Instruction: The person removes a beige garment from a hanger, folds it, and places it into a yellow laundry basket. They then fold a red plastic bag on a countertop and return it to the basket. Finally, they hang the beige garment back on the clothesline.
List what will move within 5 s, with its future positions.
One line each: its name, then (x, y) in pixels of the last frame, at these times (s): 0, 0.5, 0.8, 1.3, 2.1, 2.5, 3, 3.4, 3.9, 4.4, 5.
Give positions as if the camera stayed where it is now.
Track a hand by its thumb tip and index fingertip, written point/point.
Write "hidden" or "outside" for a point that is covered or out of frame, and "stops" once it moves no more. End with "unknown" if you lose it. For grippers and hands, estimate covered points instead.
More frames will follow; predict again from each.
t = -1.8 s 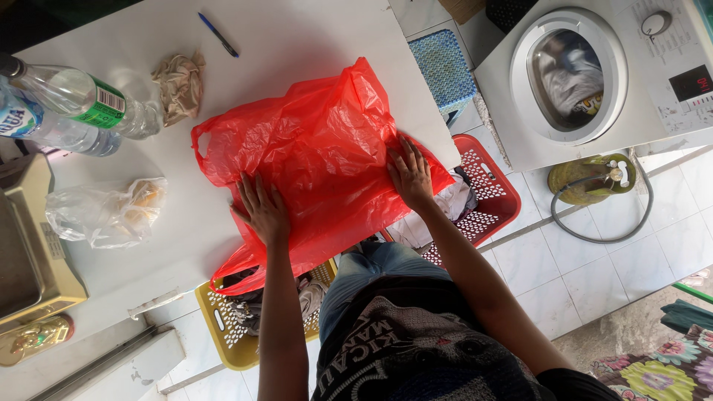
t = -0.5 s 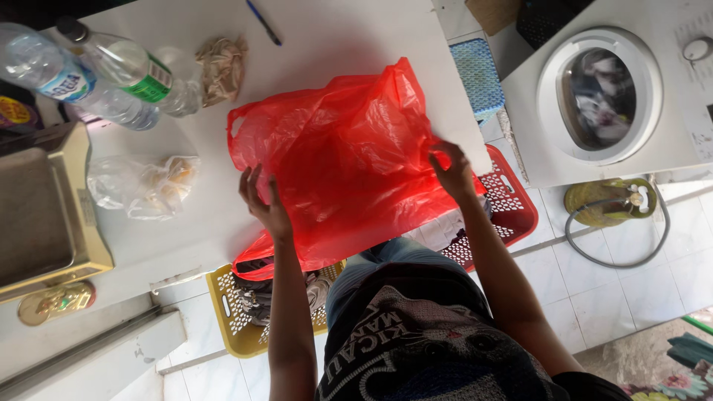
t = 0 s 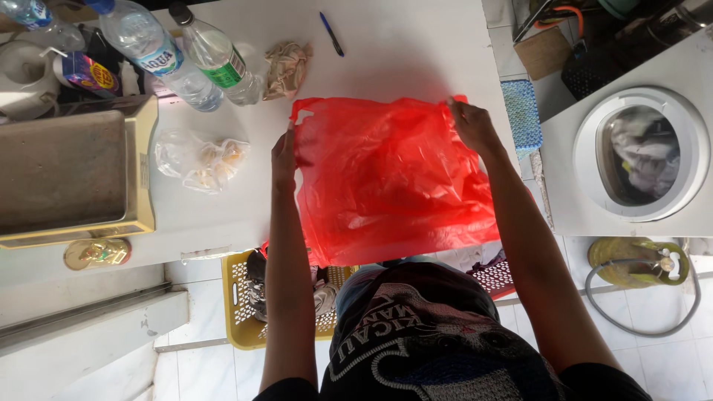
red plastic bag: (390, 182) (401, 192) (405, 103) (411, 82) (396, 130) (405, 135) (401, 142) (396, 140) (391, 141) (387, 141) (399, 141)
left hand: (292, 130)/(300, 129) (318, 147)/(319, 126) (289, 66)/(279, 29) (261, 158)/(265, 152) (263, 206)/(257, 190) (299, 219)/(273, 181) (341, 179)/(322, 155) (337, 147)/(319, 125) (473, 115)/(490, 89) (484, 111)/(497, 77) (403, 232)/(396, 187)
right hand: (449, 101)/(454, 107) (456, 124)/(463, 131) (531, 62)/(535, 29) (532, 138)/(556, 123) (516, 175)/(524, 167) (499, 190)/(519, 158) (469, 165)/(486, 143) (472, 139)/(488, 116) (468, 172)/(498, 153) (467, 185)/(499, 165) (444, 228)/(451, 182)

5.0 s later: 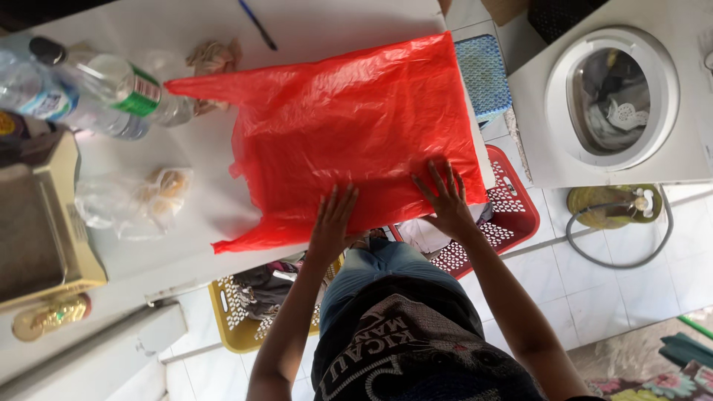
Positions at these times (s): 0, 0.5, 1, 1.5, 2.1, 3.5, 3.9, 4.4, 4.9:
red plastic bag: (354, 139) (355, 147) (362, 159) (371, 143) (371, 140) (350, 190) (348, 193) (345, 188) (342, 199)
left hand: (372, 237)/(357, 191) (316, 256)/(279, 210) (254, 262)/(255, 248) (281, 221)/(236, 191) (269, 183)/(272, 190) (243, 223)/(245, 235) (234, 194)/(231, 214) (298, 200)/(283, 180) (282, 234)/(268, 212)
right hand: (415, 223)/(414, 176) (487, 205)/(469, 185) (506, 161)/(508, 167) (496, 147)/(493, 145) (499, 141)/(495, 144) (480, 157)/(480, 163) (450, 146)/(458, 151) (442, 146)/(452, 133) (468, 146)/(469, 135)

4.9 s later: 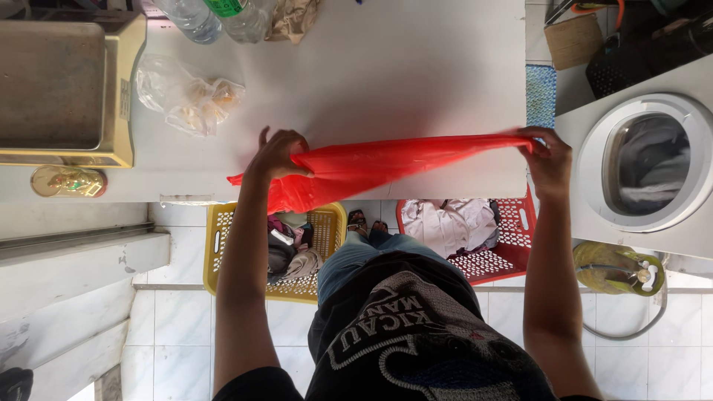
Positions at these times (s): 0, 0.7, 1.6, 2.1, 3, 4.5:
red plastic bag: (379, 163) (391, 130) (419, 122) (390, 124) (392, 125) (390, 141)
left hand: (311, 178)/(305, 152) (338, 194)/(346, 173) (373, 180)/(373, 177) (369, 176)/(359, 160) (361, 172)/(360, 172) (372, 164)/(373, 149)
right hand: (517, 146)/(522, 135) (350, 200)/(344, 161) (427, 185)/(424, 182) (421, 172)/(429, 168) (409, 178)/(410, 170) (406, 172)/(404, 154)

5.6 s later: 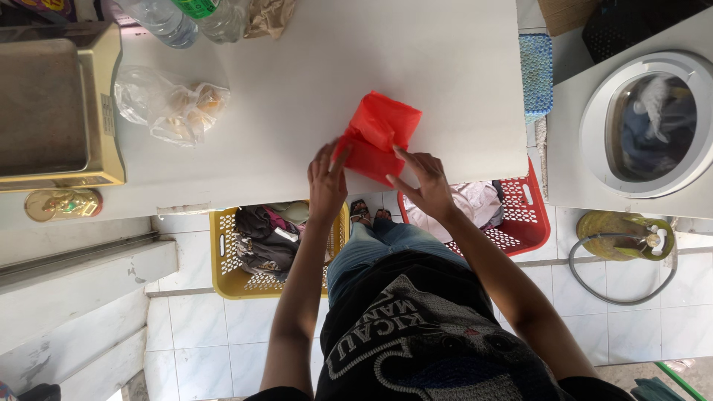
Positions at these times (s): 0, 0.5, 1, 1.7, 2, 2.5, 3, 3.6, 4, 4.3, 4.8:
red plastic bag: (378, 138) (363, 137) (351, 135) (353, 149) (369, 99) (367, 109) (367, 107) (356, 109) stops
left hand: (344, 167)/(349, 146) (350, 166)/(341, 141) (294, 137)/(292, 112) (307, 97)/(301, 74) (289, 70)/(281, 52) (348, 201)/(360, 174) (334, 176)/(346, 159) (338, 165)/(338, 165) (343, 161)/(339, 169) (347, 154)/(336, 160) (366, 164)/(356, 139)
right hand: (391, 173)/(399, 142) (383, 143)/(388, 116) (387, 195)/(391, 156) (393, 202)/(387, 181) (410, 188)/(394, 169) (412, 194)/(398, 176) (396, 175)/(387, 154) (401, 165)/(390, 152) (387, 153)/(392, 151) (385, 146)/(393, 133) (370, 168)/(370, 141)

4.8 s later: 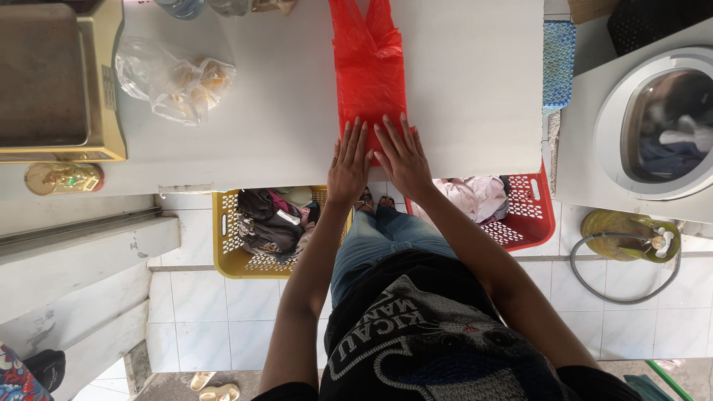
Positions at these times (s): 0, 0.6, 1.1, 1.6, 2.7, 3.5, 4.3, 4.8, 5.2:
red plastic bag: (371, 91) (370, 90) (370, 92) (368, 89) (379, 114) (399, 122) (397, 134) stops
left hand: (373, 151)/(364, 124) (372, 151)/(363, 126) (372, 153)/(369, 127) (371, 153)/(369, 127) (364, 179)/(369, 158) (385, 155)/(384, 136) (383, 138)/(364, 127) (388, 165)/(382, 132) (371, 154)/(379, 133)
right hand: (377, 156)/(379, 127) (376, 155)/(377, 126) (376, 155)/(377, 127) (376, 156)/(376, 127) (399, 179)/(397, 156) (404, 182)/(413, 148) (416, 155)/(439, 127) (405, 171)/(412, 139) (407, 165)/(417, 142)

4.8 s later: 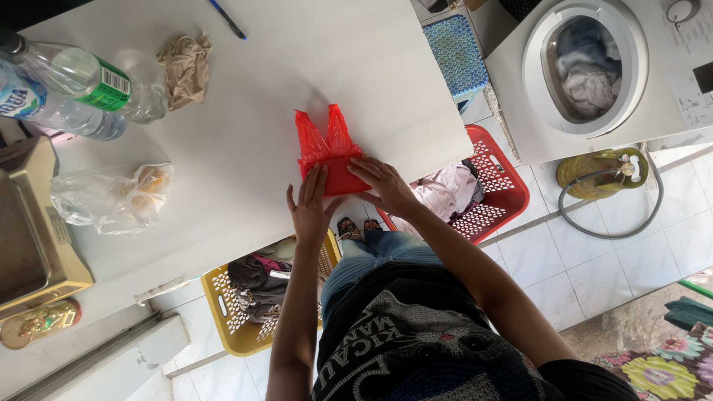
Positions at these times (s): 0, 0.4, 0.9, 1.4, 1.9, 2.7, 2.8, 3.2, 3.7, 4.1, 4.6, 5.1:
red plastic bag: (332, 169) (333, 171) (338, 175) (327, 171) (326, 160) (325, 160) (325, 159) (325, 158) (323, 158) (335, 182) (370, 214) (349, 284)
left hand: (340, 197)/(323, 170) (320, 193)/(318, 173) (317, 180)/(308, 184) (311, 163)/(295, 162) (326, 161)/(309, 141) (327, 161)/(310, 140) (327, 161)/(309, 140) (327, 161)/(309, 139) (327, 162)/(312, 139) (338, 187)/(298, 168) (357, 232)/(334, 219) (347, 299)/(341, 287)
right hand: (356, 197)/(350, 167) (355, 191)/(356, 168) (362, 174)/(369, 158) (339, 160)/(344, 135) (326, 168)/(320, 142) (325, 167)/(317, 143) (325, 167)/(316, 143) (324, 168)/(317, 141) (325, 167)/(321, 140) (342, 188)/(340, 161) (375, 217)/(383, 187) (354, 272)/(341, 243)

